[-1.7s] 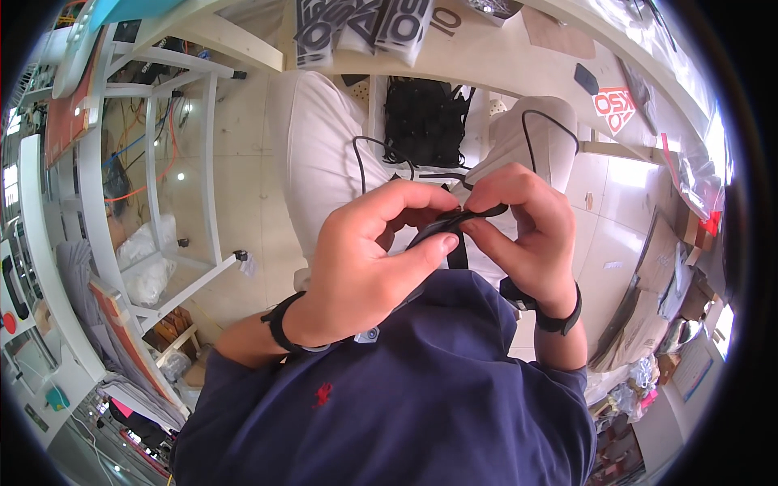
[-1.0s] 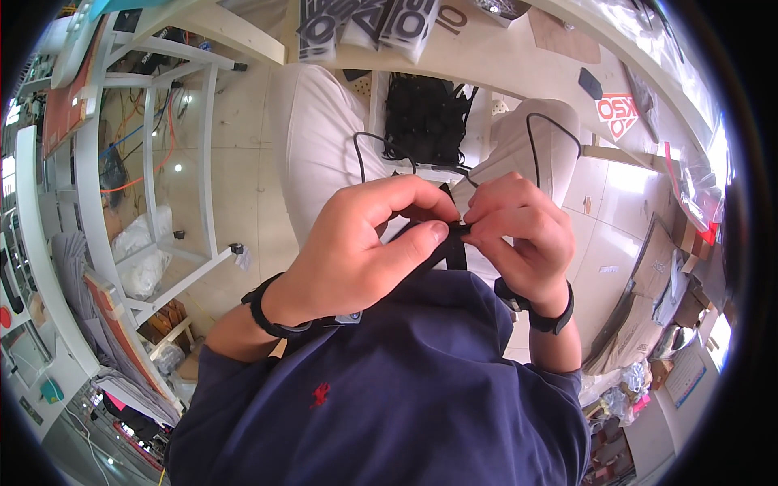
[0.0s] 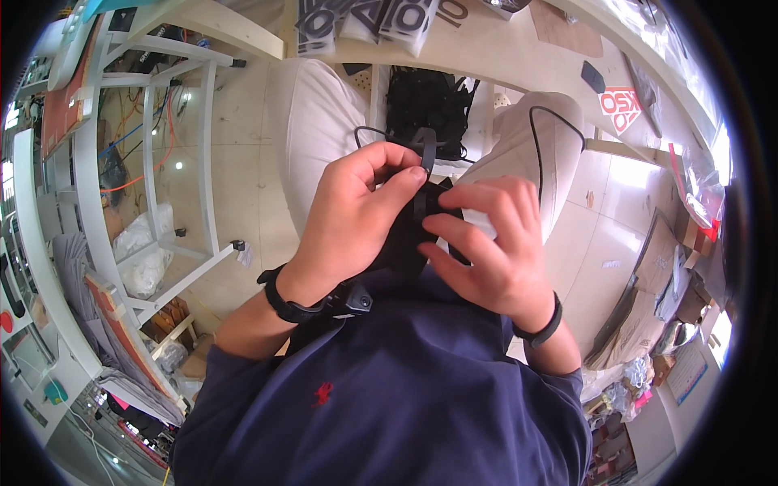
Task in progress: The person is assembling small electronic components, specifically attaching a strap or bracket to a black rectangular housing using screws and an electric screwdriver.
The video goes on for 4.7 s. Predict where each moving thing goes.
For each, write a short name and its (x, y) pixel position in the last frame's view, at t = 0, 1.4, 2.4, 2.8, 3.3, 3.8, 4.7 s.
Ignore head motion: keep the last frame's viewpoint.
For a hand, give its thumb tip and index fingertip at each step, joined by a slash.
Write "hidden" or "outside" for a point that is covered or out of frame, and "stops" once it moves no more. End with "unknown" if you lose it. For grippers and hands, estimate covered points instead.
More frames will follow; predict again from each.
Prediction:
black tag with looped strap: (413, 225) (412, 203) (335, 146) (323, 128) (306, 112) (295, 114) (389, 151)
left hand: (421, 176)/(420, 174) (426, 193)/(424, 180) (318, 106)/(339, 105) (295, 101)/(309, 100) (283, 83)/(296, 80) (262, 86)/(281, 85) (412, 152)/(404, 134)
right hand: (443, 238)/(441, 223) (450, 185)/(458, 183) unknown

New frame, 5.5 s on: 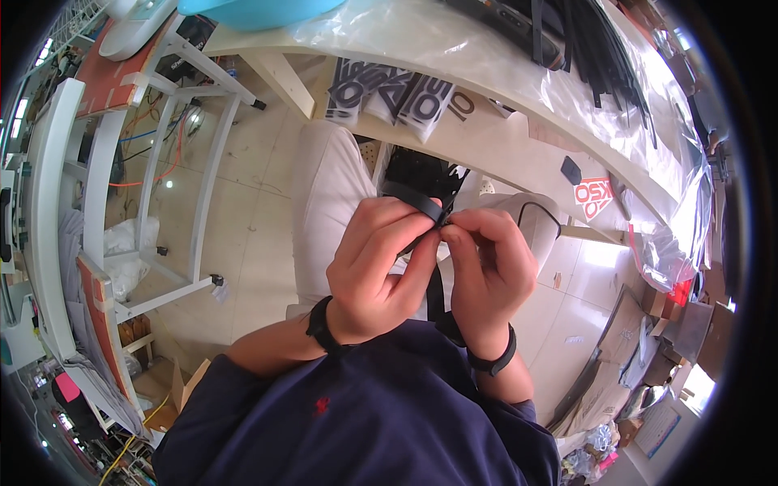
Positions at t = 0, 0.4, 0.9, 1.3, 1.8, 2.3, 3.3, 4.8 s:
black tag with looped strap: (421, 226) (410, 219) (421, 232) (416, 228) (421, 224) (415, 216) (338, 231) (349, 242)
electric screwdriver: (517, 27) (517, 27) (517, 27) (517, 27) (517, 27) (517, 27) (477, 8) (443, 260)
left hand: (429, 226)/(426, 211) (422, 213)/(417, 200) (425, 225)/(429, 205) (428, 221)/(424, 204) (426, 217)/(429, 202) (424, 215)/(427, 192) (312, 170)/(323, 161) (339, 174)/(358, 170)
right hand: (441, 227)/(458, 220) (441, 217)/(451, 203) (448, 217)/(456, 217) (450, 225)/(462, 215) (444, 221)/(456, 212) (454, 201)/(455, 209) (489, 32)/(513, 22) (463, 303)/(459, 263)

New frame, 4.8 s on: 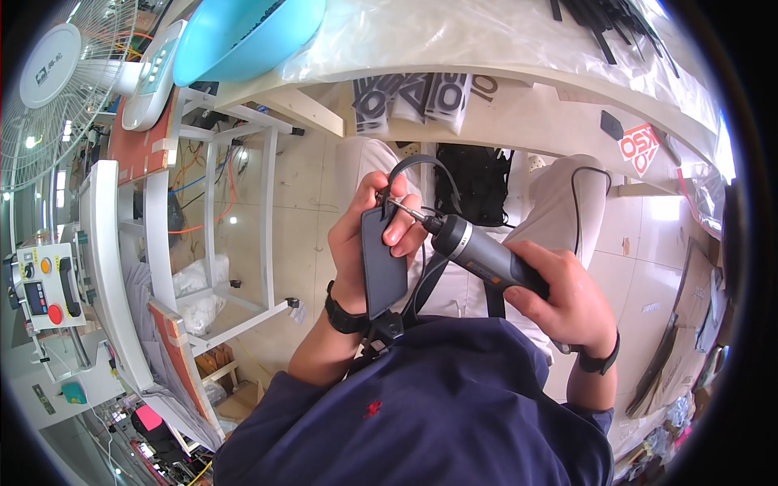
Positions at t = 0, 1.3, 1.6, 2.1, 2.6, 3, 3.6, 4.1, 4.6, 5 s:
black tag with looped strap: (383, 255) (378, 260) (377, 258) (379, 255) (378, 254) (379, 254) (382, 258) (375, 254) (372, 250) (397, 241)
electric screwdriver: (484, 255) (480, 259) (480, 258) (478, 255) (477, 253) (478, 254) (475, 253) (471, 253) (466, 252) (473, 246)
left hand: (361, 193)/(377, 186) (354, 196)/(369, 187) (357, 198)/(374, 182) (358, 196)/(374, 183) (357, 195)/(374, 184) (357, 197)/(375, 184) (357, 196)/(374, 185) (355, 194)/(374, 183) (352, 192)/(370, 180) (372, 184)/(384, 170)

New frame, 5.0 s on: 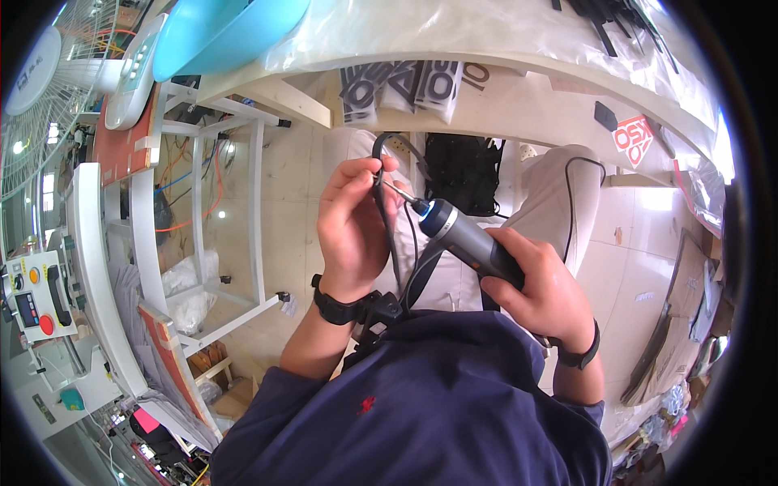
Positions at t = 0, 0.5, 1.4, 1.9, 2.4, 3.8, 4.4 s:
black tag with looped strap: (389, 237) (428, 216) hidden hidden hidden hidden hidden
electric screwdriver: (468, 241) (536, 225) (590, 143) outside outside outside outside
left hand: (361, 177)/(374, 163) (405, 185)/(423, 159) (392, 139)/(400, 131) (310, 79)/(314, 69) outside (276, 5)/(284, 1) (285, 6)/outside
right hand: (491, 287)/(486, 243) (545, 273)/(547, 239) (594, 207)/(601, 149) (469, 12)/outside outside outside outside

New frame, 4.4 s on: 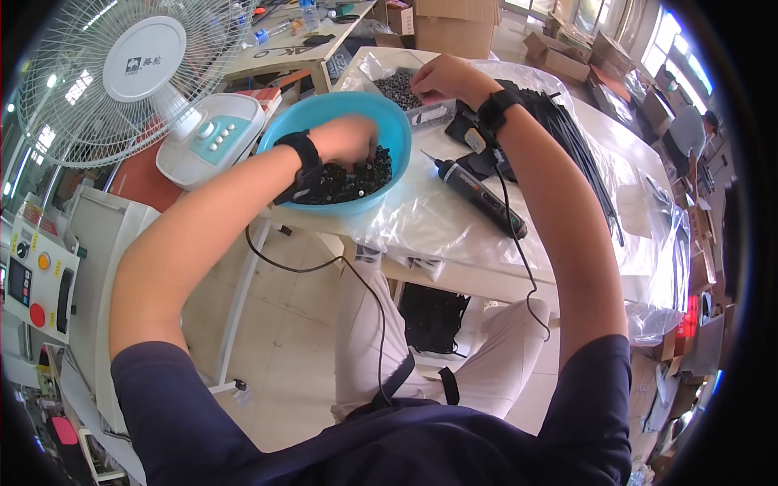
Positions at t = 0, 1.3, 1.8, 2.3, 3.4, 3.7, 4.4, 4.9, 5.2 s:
black rectangular slotted tag: hidden hidden hidden hidden hidden (568, 162) (469, 319) (468, 348) (466, 365)
thin black strap: hidden hidden hidden hidden hidden (570, 203) (537, 275) (521, 278) (519, 285)
left hand: (359, 164)/(368, 160) (416, 204)/(423, 187) (413, 227)/(415, 216) (422, 217)/(422, 216) (459, 283)/(467, 280) (493, 278)/(496, 275) (470, 317)/(477, 311) (470, 347)/(477, 341) (464, 366)/(471, 359)
right hand: (418, 90)/(416, 91) (429, 187)/(425, 180) (524, 165)/(524, 160) (553, 184)/(549, 183) (549, 162)/(552, 163) (587, 177)/(576, 178) (534, 326)/(540, 302) (516, 329)/(516, 307) (512, 328)/(518, 304)

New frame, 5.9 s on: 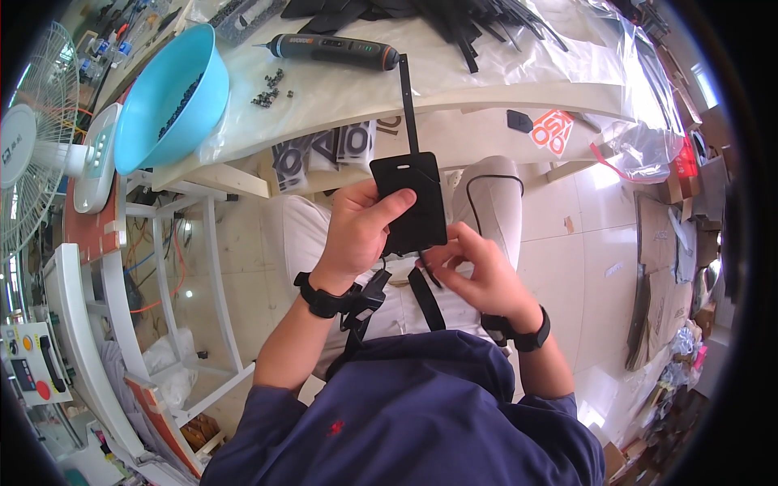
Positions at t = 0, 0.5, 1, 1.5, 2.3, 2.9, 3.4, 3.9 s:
black rectangular slotted tag: (410, 202) (414, 243) (398, 280) (399, 301) (399, 308) (397, 296) (402, 285) (399, 296)
thin black strap: (412, 136) (489, 125) (424, 253) (428, 285) (424, 287) (431, 251) (448, 247) (425, 286)
left hand: (409, 195)/(419, 182) (416, 244)/(425, 232) (389, 285)/(401, 276) (395, 306)/(401, 300) (398, 311)/(402, 303) (410, 276)/(412, 280) (387, 265)/(385, 279) (382, 290)/(385, 280)
right hand: (448, 266)/(439, 243) (487, 137)/(463, 145) (437, 250)/(434, 266) (432, 281)/(433, 286) (434, 283)/(414, 262) (430, 271)/(413, 240) (444, 262)/(433, 251) (446, 290)/(443, 292)

